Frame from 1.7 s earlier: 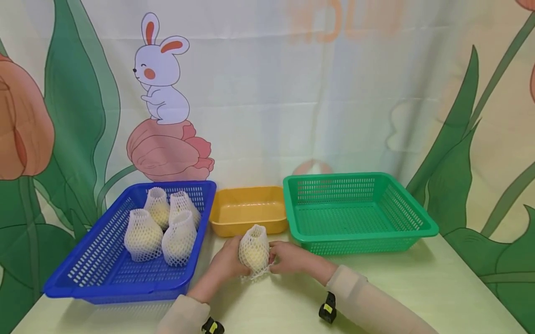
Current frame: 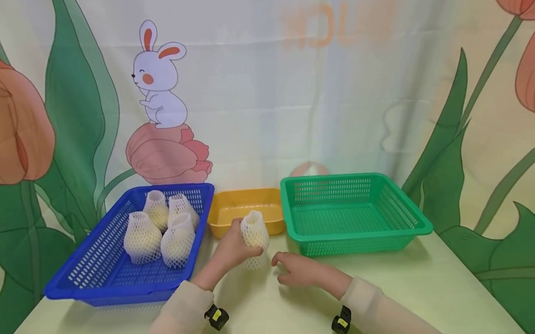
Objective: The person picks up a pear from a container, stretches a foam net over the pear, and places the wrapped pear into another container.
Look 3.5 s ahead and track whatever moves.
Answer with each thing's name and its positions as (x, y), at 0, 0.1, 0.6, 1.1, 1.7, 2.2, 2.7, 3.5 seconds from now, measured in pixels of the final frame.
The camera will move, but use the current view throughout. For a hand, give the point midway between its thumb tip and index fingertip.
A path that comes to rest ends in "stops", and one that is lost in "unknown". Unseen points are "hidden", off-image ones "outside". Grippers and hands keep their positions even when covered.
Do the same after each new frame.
pear in white foam net: (254, 237) (254, 235) (253, 222) (236, 207) (205, 198) (165, 199) (149, 219) hidden
left hand: (250, 228) (250, 226) (247, 216) (232, 200) (211, 188) (177, 192) (164, 213) unknown
right hand: (270, 261) (270, 261) (264, 262) (249, 259) (224, 258) (200, 259) (180, 268) (181, 272)

